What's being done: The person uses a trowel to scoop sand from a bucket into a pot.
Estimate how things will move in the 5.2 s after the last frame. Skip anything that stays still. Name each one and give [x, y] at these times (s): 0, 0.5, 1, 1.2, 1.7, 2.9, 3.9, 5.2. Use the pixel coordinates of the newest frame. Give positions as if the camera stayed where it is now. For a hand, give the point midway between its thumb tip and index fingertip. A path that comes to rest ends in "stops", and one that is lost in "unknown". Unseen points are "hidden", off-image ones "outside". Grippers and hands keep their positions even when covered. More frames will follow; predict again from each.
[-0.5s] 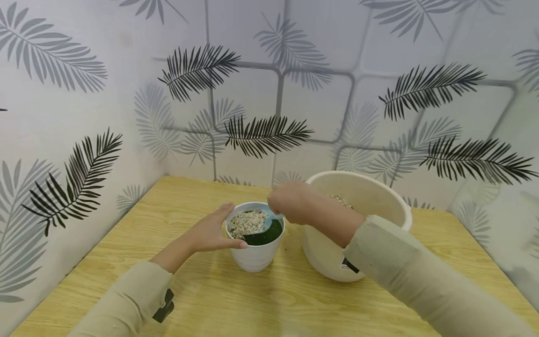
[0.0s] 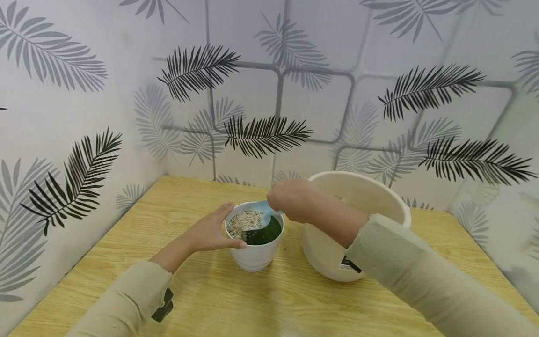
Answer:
light blue plastic trowel: [265, 213] [268, 210] [271, 212] [272, 212] [274, 212] [311, 197] [341, 195] [361, 210]
right hand: [286, 208] [291, 206] [294, 206] [295, 206] [301, 207] [332, 201] [361, 203] [374, 216]

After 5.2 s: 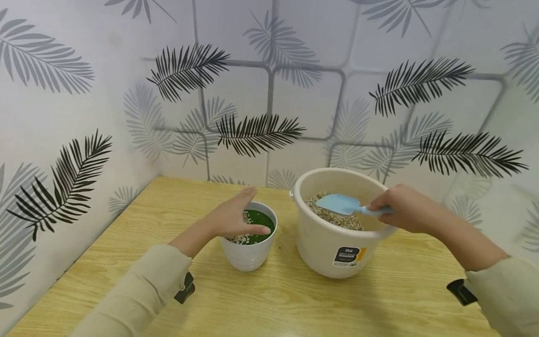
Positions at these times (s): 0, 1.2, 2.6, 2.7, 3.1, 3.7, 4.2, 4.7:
light blue plastic trowel: [353, 207] [357, 218] [357, 226] [357, 227] [354, 226] [349, 226] [340, 222] [339, 205]
left hand: [266, 204] [292, 198] [310, 195] stops
right hand: [366, 213] [376, 214] [367, 215] [365, 216] [362, 214] [360, 215] [346, 222] [349, 212]

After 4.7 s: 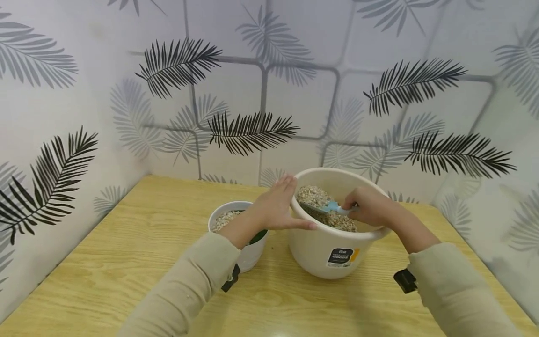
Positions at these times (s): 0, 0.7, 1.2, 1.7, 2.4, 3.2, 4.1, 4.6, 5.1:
light blue plastic trowel: [332, 206] [338, 201] [340, 199] [339, 204] [342, 206] [343, 204] [341, 201] stops
right hand: [342, 213] [348, 208] stops

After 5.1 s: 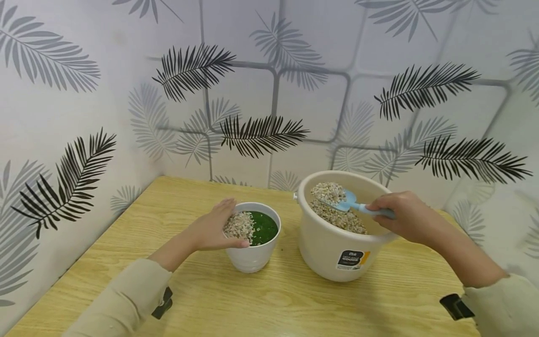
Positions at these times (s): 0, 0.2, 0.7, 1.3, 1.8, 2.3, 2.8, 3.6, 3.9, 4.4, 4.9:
light blue plastic trowel: [349, 203] [349, 203] [348, 203] [345, 203] [337, 202] [326, 203] [314, 205] [295, 210] [286, 211] [278, 215] [272, 226]
right hand: [363, 212] [362, 212] [361, 212] [359, 212] [351, 210] [341, 211] [331, 213] [315, 217] [306, 218] [298, 223] [291, 231]

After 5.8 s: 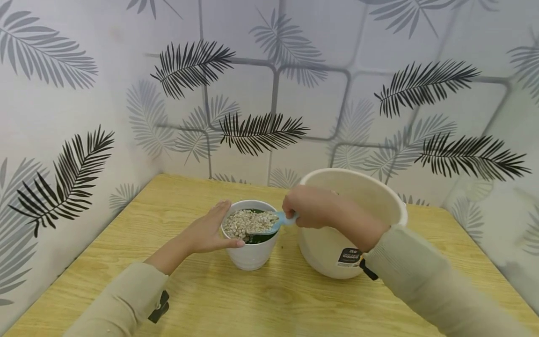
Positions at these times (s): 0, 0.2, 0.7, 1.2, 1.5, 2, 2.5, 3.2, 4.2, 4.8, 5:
light blue plastic trowel: [275, 221] [274, 220] [271, 216] [268, 206] [272, 207] [268, 202] [257, 214] [278, 218] [275, 223] [301, 200] [309, 199]
right hand: [299, 212] [296, 204] [286, 208] [287, 202] [291, 202] [294, 203] [281, 216] [302, 216] [303, 220] [322, 208] [329, 207]

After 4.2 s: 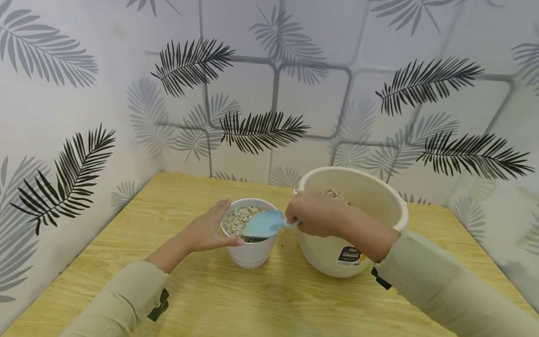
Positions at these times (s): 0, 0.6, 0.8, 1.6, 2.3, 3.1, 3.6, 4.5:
light blue plastic trowel: [275, 222] [300, 199] [309, 198] [339, 194] [357, 209] [363, 225] [355, 226] [341, 204]
left hand: [241, 215] [241, 213] [243, 210] [265, 202] [290, 199] [307, 196] [310, 195] unknown
right hand: [302, 219] [322, 207] [328, 206] [357, 206] [371, 217] [374, 214] [359, 220] [350, 208]

